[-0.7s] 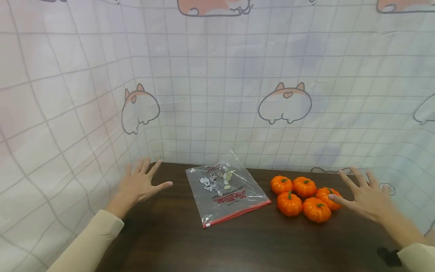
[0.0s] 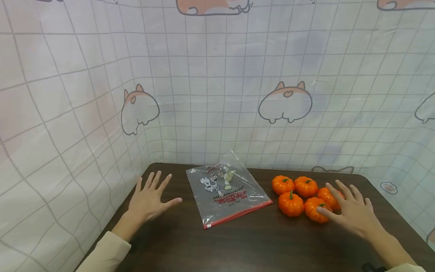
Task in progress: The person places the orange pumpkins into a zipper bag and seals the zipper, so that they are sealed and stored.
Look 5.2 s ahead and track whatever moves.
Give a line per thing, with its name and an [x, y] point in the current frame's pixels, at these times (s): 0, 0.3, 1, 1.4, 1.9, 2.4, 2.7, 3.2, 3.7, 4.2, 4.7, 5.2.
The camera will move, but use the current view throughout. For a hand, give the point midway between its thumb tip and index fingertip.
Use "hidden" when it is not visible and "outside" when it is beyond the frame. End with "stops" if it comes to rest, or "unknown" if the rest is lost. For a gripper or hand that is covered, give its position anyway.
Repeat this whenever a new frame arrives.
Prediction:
clear printed bag with red zipper: [227, 190] [227, 190] [227, 190] [227, 190] [227, 190] [227, 190] [226, 190] [226, 189] [225, 187] [225, 184] stops
small orange pumpkin: [291, 204] [291, 204] [291, 204] [291, 204] [291, 204] [281, 203] stops
right hand: [317, 192] [311, 193] [295, 187] [286, 187] [283, 188] [278, 195] stops

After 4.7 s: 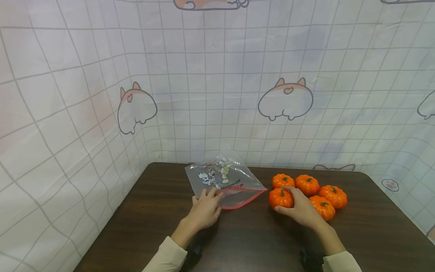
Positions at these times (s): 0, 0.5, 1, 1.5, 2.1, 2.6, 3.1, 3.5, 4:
small orange pumpkin: [281, 199] [281, 200] [275, 199] [267, 202] [260, 203] [255, 203] [253, 205] [248, 205] [246, 202]
left hand: [222, 198] [221, 197] [219, 196] [219, 202] [220, 196] [221, 192] [223, 190] [226, 191] [231, 191]
right hand: [276, 195] [277, 195] [271, 193] [264, 196] [257, 197] [253, 198] [250, 200] [246, 199] [244, 198]

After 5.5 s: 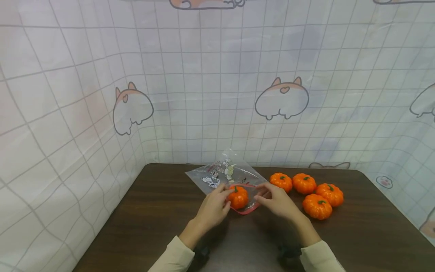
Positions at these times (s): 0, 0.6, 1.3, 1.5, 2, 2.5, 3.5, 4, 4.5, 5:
small orange pumpkin: [317, 206] [317, 206] [317, 206] [317, 206] [313, 208] [308, 207] [300, 200] [292, 199] [280, 199] [267, 205]
right hand: [253, 191] [293, 181] [312, 190] [314, 194] [306, 200] [301, 200] [296, 194] [288, 192] [278, 193] [265, 200]

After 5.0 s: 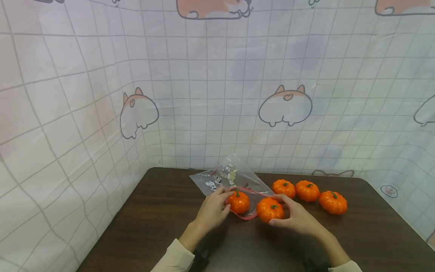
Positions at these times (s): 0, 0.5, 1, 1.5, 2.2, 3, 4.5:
small orange pumpkin: [271, 211] [266, 211] [261, 212] [255, 212] [250, 210] [246, 208] [242, 207]
right hand: [268, 206] [263, 206] [259, 207] [253, 206] [247, 204] [244, 202] [243, 202]

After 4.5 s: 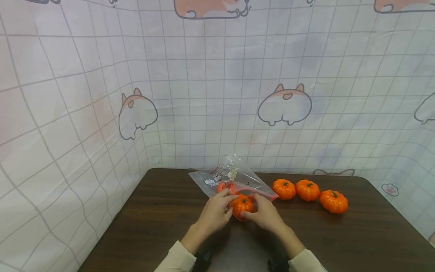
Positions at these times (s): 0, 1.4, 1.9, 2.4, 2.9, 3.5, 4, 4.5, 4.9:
right hand: [243, 202] [249, 204] [264, 189] [280, 179] [282, 181] [279, 185] [277, 190] [279, 193] [280, 195]

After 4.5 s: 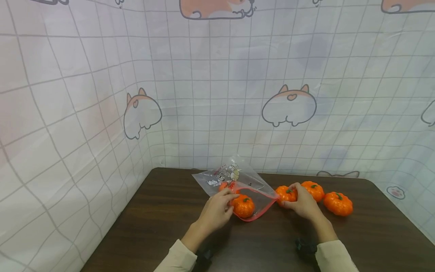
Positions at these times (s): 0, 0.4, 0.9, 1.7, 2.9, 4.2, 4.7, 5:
small orange pumpkin: [286, 196] [288, 198] [289, 198] [294, 199] [287, 202] [266, 213] [262, 216] [259, 216]
right hand: [282, 194] [284, 196] [285, 196] [290, 196] [285, 198] [264, 210] [261, 213] [258, 211]

